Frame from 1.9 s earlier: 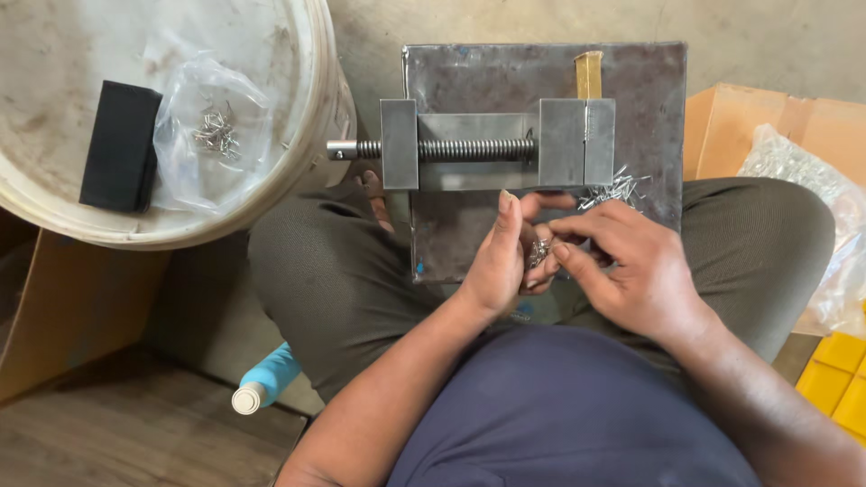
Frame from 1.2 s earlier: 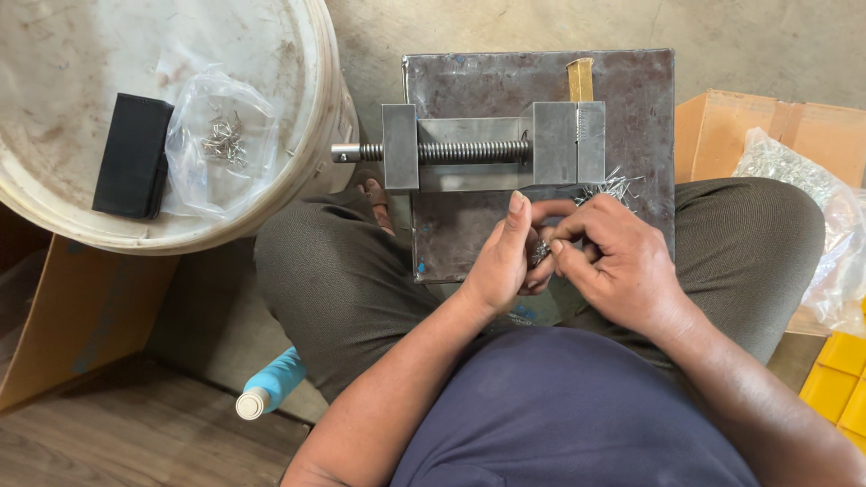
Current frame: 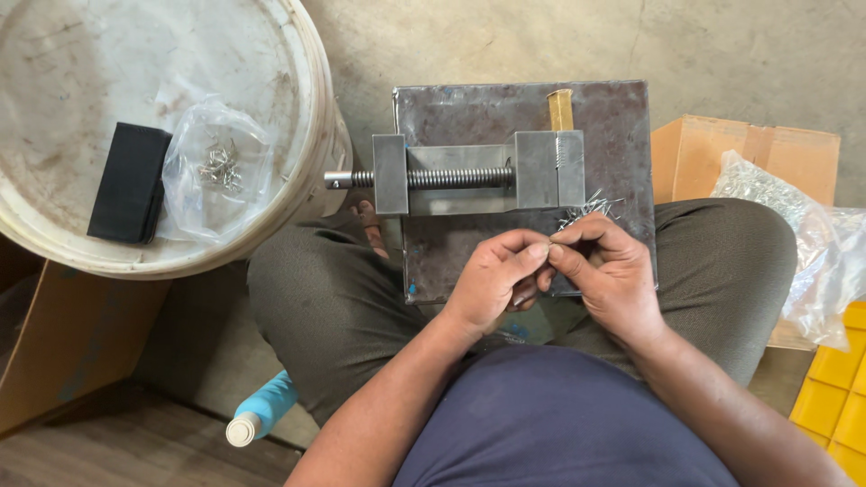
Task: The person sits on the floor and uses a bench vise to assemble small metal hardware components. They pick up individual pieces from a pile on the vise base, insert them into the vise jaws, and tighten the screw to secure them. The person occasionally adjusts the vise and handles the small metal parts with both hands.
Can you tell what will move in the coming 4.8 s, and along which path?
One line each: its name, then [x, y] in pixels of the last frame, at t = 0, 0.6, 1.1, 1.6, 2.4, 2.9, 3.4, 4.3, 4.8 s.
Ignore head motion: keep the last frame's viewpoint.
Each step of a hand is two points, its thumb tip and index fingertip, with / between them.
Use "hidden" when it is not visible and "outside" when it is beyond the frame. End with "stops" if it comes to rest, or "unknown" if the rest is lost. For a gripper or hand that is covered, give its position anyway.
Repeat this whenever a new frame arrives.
small bent metal pin: hidden [553, 250] [559, 266] [559, 261] hidden hidden hidden [571, 149] [562, 150]
left hand: [535, 245]/[551, 255] [542, 251]/[549, 265] [547, 263]/[550, 277] [547, 259]/[545, 280] [525, 265]/[533, 277] [462, 251]/[465, 259] [474, 260]/[482, 270] [546, 264]/[550, 276] [552, 266]/[555, 280]
right hand: [556, 255]/[560, 246] [562, 263]/[559, 254] [574, 270]/[569, 264] [571, 271]/[568, 262] [561, 259]/[559, 254] [562, 279]/[559, 273] [542, 277]/[541, 268] [584, 154]/[592, 145] [572, 153]/[576, 141]

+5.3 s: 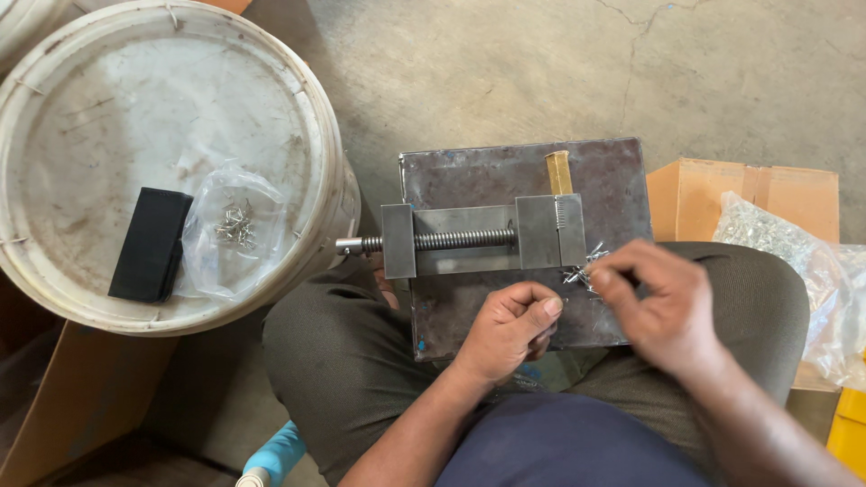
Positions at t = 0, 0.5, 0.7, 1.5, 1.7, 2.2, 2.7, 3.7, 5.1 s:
small bent metal pin: hidden [566, 302] [570, 284] [554, 198] [553, 201] hidden hidden hidden hidden
left hand: [551, 303]/[559, 314] [553, 301]/[559, 311] [547, 296]/[554, 305] [547, 299]/[559, 306] [548, 298]/[559, 305] [520, 280]/[557, 282] [525, 281]/[562, 279] [540, 290]/[548, 301] [528, 283]/[540, 295]
right hand: [592, 273]/[594, 267] [573, 309]/[572, 297] [586, 282]/[588, 271] [567, 199]/[567, 189] [565, 203]/[563, 192] [545, 331]/[550, 305] [543, 331]/[553, 323] [566, 284]/[561, 286] [548, 294]/[553, 285]

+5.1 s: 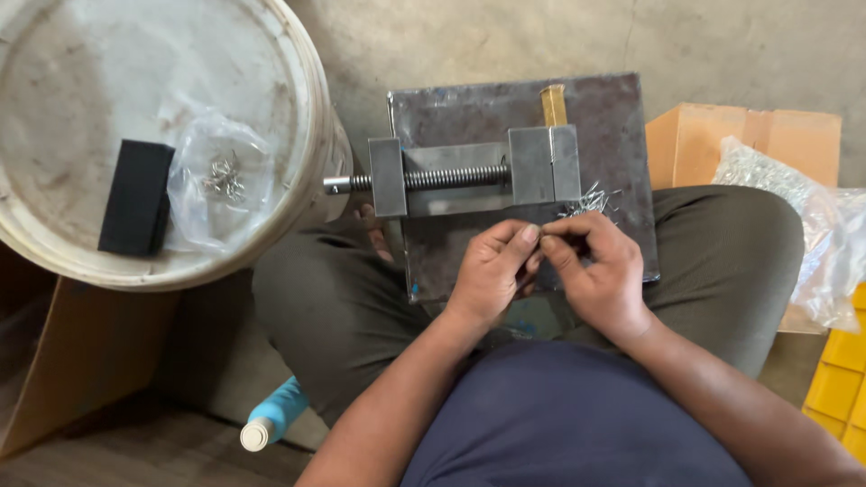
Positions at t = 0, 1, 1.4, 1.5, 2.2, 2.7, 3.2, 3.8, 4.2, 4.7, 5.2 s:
small bent metal pin: [541, 231] [568, 168] [558, 158] [557, 158] [558, 154] [557, 153] [557, 155] [557, 154] [547, 156] [568, 206] [555, 221]
right hand: [548, 239]/[554, 231] [582, 169]/[586, 163] [568, 160]/[570, 153] [568, 159]/[570, 152] [566, 157]/[570, 151] [566, 156]/[570, 151] [568, 155]/[570, 148] [566, 155]/[568, 148] [560, 158]/[562, 145] [573, 210]/[578, 201] [554, 241]/[548, 237]

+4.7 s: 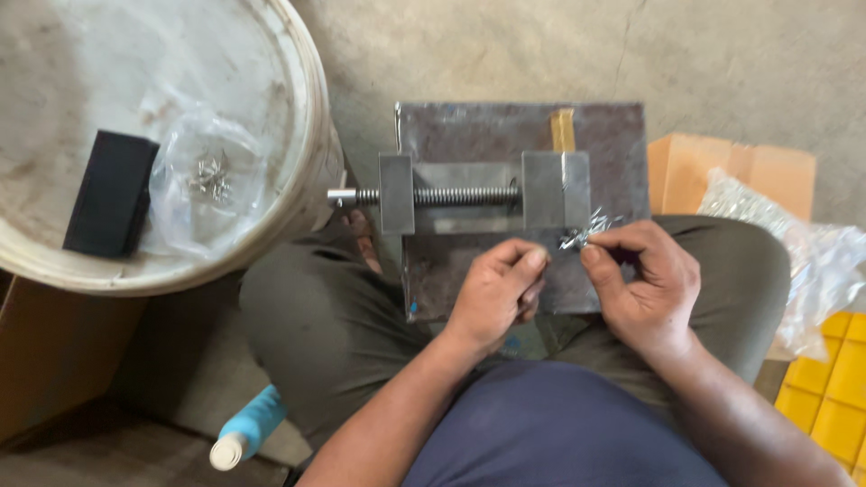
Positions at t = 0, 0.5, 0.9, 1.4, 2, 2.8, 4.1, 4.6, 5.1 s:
small bent metal pin: [580, 245] [564, 258] [553, 267] [572, 261] [574, 202] [574, 203] hidden hidden hidden
left hand: [537, 258]/[548, 267] [542, 267]/[551, 269] [547, 271]/[554, 269] [544, 270]/[552, 265] [548, 273]/[554, 276] [548, 275]/[555, 279] [495, 244]/[538, 259] [485, 244]/[537, 244] [504, 241]/[531, 262]
right hand: [586, 250]/[591, 241] [561, 276]/[554, 270] [559, 280]/[551, 276] [588, 263]/[590, 257] [585, 208]/[589, 202] [585, 209]/[588, 201] [585, 230]/[584, 212] [528, 297]/[525, 274] [521, 296]/[522, 276]

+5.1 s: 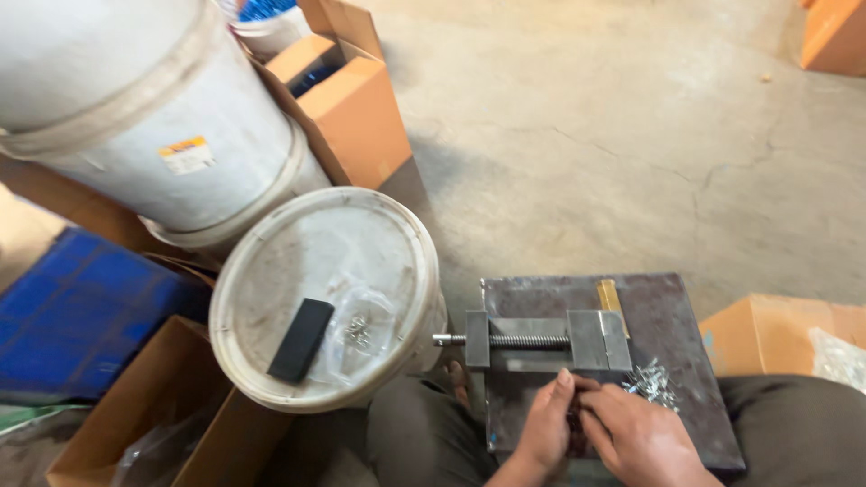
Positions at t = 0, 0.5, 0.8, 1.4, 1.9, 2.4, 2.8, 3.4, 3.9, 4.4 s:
small bent metal pin: hidden hidden hidden hidden hidden hidden [564, 363] [575, 359] [577, 305] [577, 306]
left hand: [562, 373]/[594, 392] [549, 364]/[583, 388] [538, 360]/[570, 391] [536, 369]/[556, 395] [520, 377]/[535, 397] [554, 393]/[558, 397] [552, 361]/[557, 377] [565, 359]/[564, 377] [564, 356]/[562, 375] [561, 353]/[564, 372]
right hand: [586, 421]/[583, 402] [570, 418]/[564, 397] [561, 413]/[559, 400] [561, 412]/[558, 399] [547, 417]/[547, 402] [577, 386]/[576, 381] [572, 367]/[565, 347] [583, 359]/[584, 351] [586, 306]/[587, 300] [586, 309]/[582, 297]

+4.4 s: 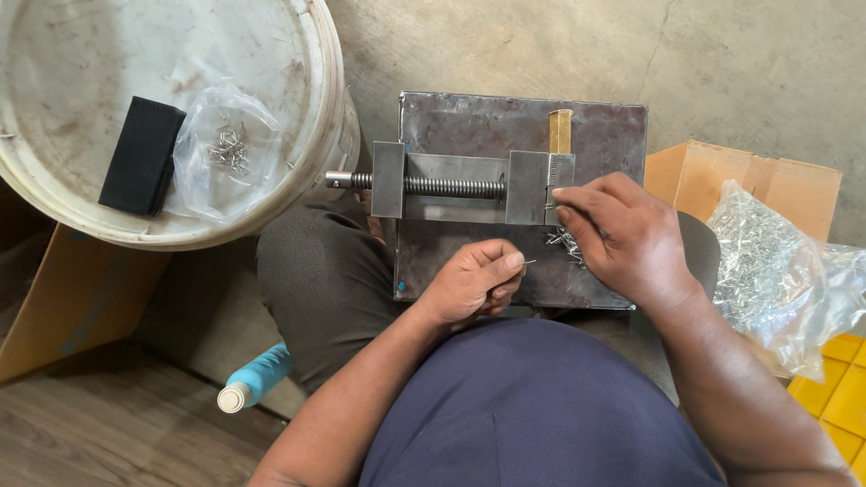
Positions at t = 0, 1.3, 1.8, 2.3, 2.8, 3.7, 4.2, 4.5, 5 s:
small bent metal pin: [552, 207] hidden hidden hidden [527, 173] stops
small bent metal pin: [529, 262] hidden hidden hidden [512, 222] hidden hidden [532, 186] [532, 186]

